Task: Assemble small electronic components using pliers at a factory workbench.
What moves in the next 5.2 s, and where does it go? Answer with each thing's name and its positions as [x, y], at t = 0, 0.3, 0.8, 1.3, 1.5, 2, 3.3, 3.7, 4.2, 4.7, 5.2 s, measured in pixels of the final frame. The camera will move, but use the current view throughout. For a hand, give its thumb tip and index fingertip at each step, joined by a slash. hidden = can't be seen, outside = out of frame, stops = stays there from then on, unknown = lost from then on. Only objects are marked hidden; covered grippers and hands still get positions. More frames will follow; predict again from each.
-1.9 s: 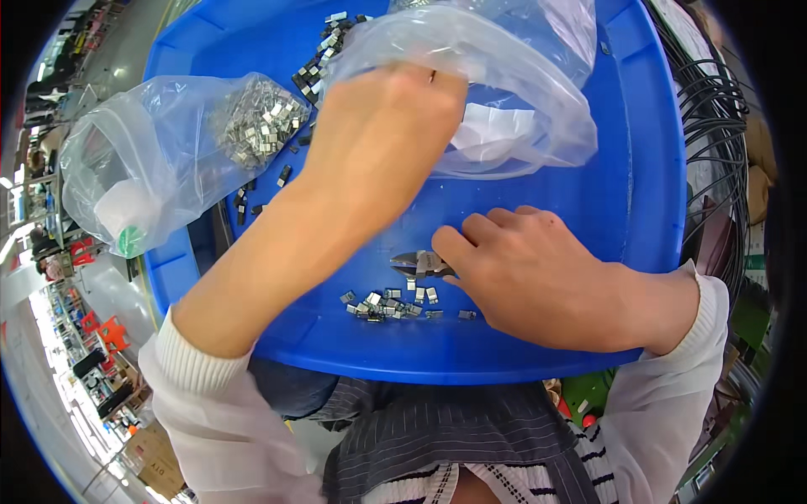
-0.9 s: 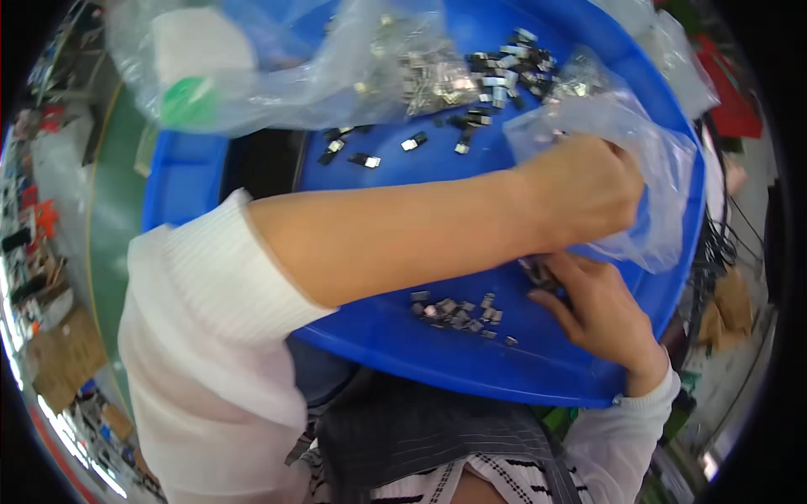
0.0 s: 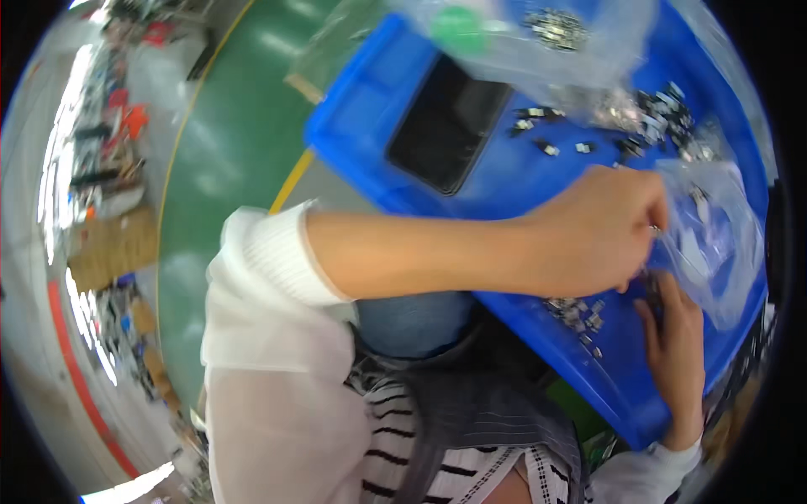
small cutting pliers: [651, 287] [631, 299] [629, 299] [620, 290] [617, 285] [605, 293] [605, 283] [620, 286] [617, 281] [625, 272] [629, 278]
silver USB connector with green circuit board: hidden [611, 260] [627, 276] [620, 274] [617, 270] [616, 276] [609, 266] [607, 259] [604, 251] [602, 244] [629, 264]
left hand: [639, 238]/[645, 243] [597, 280]/[617, 251] [616, 294]/[627, 259] [607, 293]/[628, 256] [605, 288]/[627, 253] [606, 294]/[628, 256] [602, 280]/[616, 253] unknown
right hand: [641, 312]/[647, 287] [633, 324]/[644, 287] [644, 316]/[657, 277] [639, 303]/[652, 279] [641, 295]/[653, 275] [618, 323]/[630, 301] [624, 312]/[631, 291] [645, 298]/[654, 279] [646, 294]/[654, 273] [650, 289]/[659, 269] [655, 295]/[667, 272]

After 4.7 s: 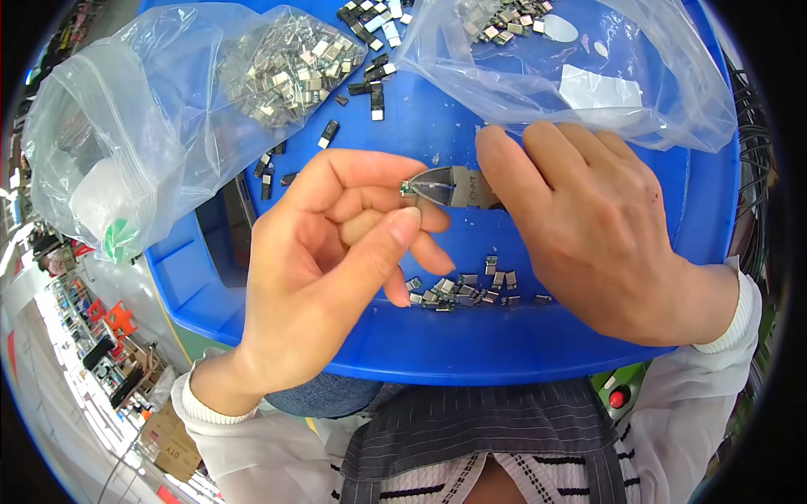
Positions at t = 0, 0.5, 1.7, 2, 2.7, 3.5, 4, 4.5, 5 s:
small cutting pliers: [465, 188] [476, 190] [470, 195] [471, 198] [448, 178] [463, 195] [469, 191] [470, 194] [461, 203]
silver USB connector with green circuit board: [407, 189] [421, 197] hidden hidden [394, 184] [407, 197] [414, 198] [411, 203] [408, 207]
left hand: [403, 211]/[407, 171] [429, 222]/[426, 188] unknown
right hand: [527, 173]/[507, 147] [539, 173]/[520, 143] [533, 170]/[517, 145] [538, 177]/[523, 152] [511, 158]/[497, 137] [530, 195]/[515, 175] [534, 182]/[515, 160] [533, 173]/[515, 143] [529, 201]/[508, 169]

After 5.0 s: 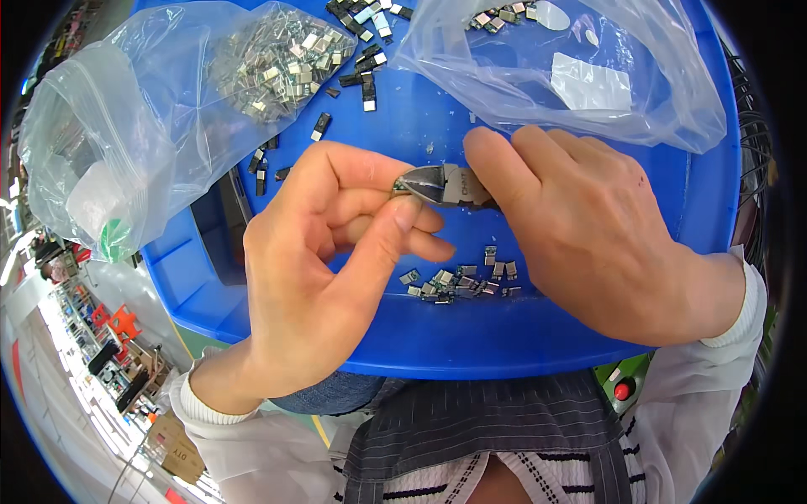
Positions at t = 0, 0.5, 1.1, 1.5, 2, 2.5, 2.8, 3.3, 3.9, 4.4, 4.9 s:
small cutting pliers: [456, 185] [461, 183] [469, 198] [477, 183] [476, 194] [447, 172] [449, 174] [460, 177] [477, 160] [482, 155] [495, 164]
silver USB connector with green circuit board: [401, 188] [410, 193] [415, 194] [407, 191] [416, 204] [385, 180] [385, 177] [395, 182] [425, 163] [422, 147] [446, 163]
left hand: [414, 211]/[408, 174] [419, 214]/[417, 182] [421, 218]/[419, 183] [414, 216]/[412, 181] [421, 232]/[416, 190] [394, 205]/[389, 167] [392, 200]/[386, 162] [399, 204]/[402, 170] [435, 185]/[428, 155] [426, 165]/[424, 138] [449, 179]/[445, 149]
right hand: [526, 181]/[502, 149] [524, 161]/[499, 135] [540, 224]/[508, 188] [540, 189]/[516, 161] [538, 173]/[518, 150] [513, 153]/[486, 125] [517, 174]/[492, 145] [522, 162]/[498, 131] [537, 148]/[513, 111] [543, 166]/[515, 136] [545, 149]/[522, 119]

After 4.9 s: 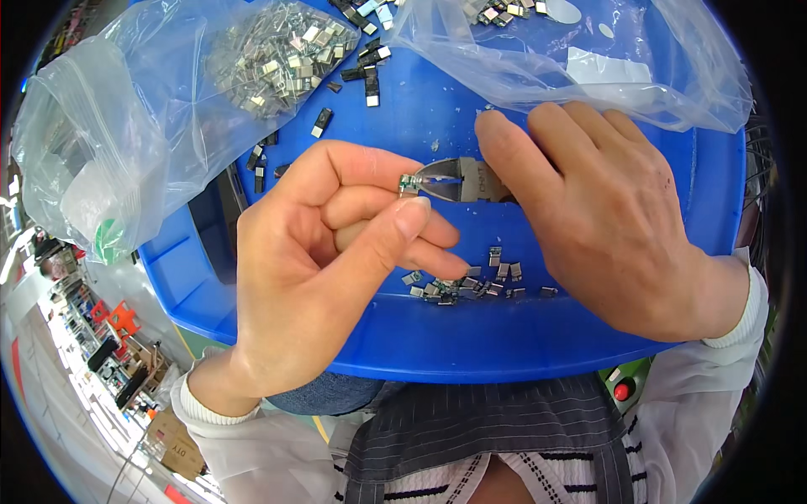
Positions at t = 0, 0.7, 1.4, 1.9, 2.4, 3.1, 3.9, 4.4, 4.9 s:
small cutting pliers: [473, 180] [470, 186] [440, 175] [455, 179] [463, 179] [456, 172] [472, 204] [452, 175] [469, 197]
silver USB connector with green circuit board: [409, 185] [391, 184] [376, 183] [396, 186] [400, 185] [389, 174] [411, 215] [383, 176] [409, 208]
right hand: [532, 163]/[504, 130] [534, 196]/[506, 166] [505, 161]/[478, 131] [518, 161]/[488, 125] [539, 172]/[509, 139] [524, 156]/[495, 127] [542, 193]/[514, 153] [532, 174]/[501, 133] [553, 204]/[528, 170]

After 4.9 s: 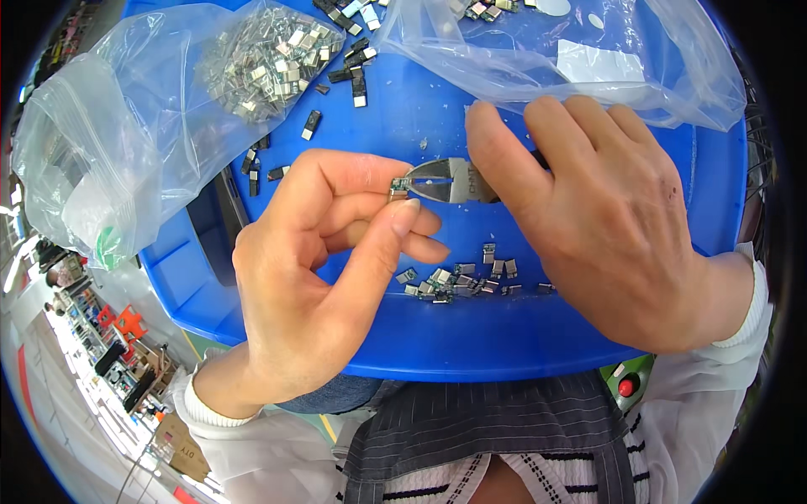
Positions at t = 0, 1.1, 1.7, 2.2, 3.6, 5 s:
small cutting pliers: [463, 180] [459, 169] [446, 162] [463, 164] [448, 156] [473, 190]
silver USB connector with green circuit board: [400, 189] [383, 176] [378, 165] [393, 172] [396, 166] [398, 195]
left hand: [407, 213]/[402, 174] [384, 194]/[389, 161] [373, 175]/[386, 151] [391, 191]/[392, 153] [402, 189]/[395, 157] [359, 201]/[401, 169]
right hand: [549, 185]/[520, 149] [521, 167]/[495, 136] [517, 157]/[482, 125] [533, 162]/[491, 128] [508, 130]/[477, 94] [546, 183]/[513, 145]

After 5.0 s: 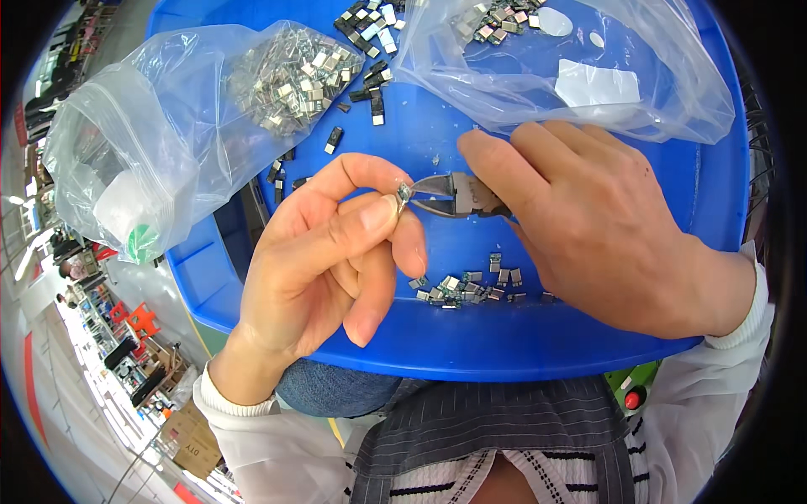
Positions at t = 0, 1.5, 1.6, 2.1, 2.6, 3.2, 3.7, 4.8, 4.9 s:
small cutting pliers: [468, 195] [435, 254] [450, 250] [450, 244] [465, 211] [485, 87] [478, 119] [468, 166] [467, 166]
silver USB connector with green circuit board: hidden hidden hidden hidden hidden [375, 182] [410, 214] hidden hidden
left hand: [372, 201]/[405, 177] [384, 269]/[403, 253] [349, 172]/[360, 148] [450, 35]/[428, 34] [455, 81]/[458, 58] [359, 164]/[371, 151] [388, 209]/[399, 191] [381, 187]/[386, 161] [382, 192]/[389, 166]
right hand: [532, 189]/[500, 157] [521, 239]/[500, 222] [524, 234]/[507, 218] [516, 242]/[505, 228] [525, 210]/[523, 198] [506, 131]/[480, 88] [511, 149]/[483, 108] [516, 172]/[465, 122] [516, 172]/[467, 122]

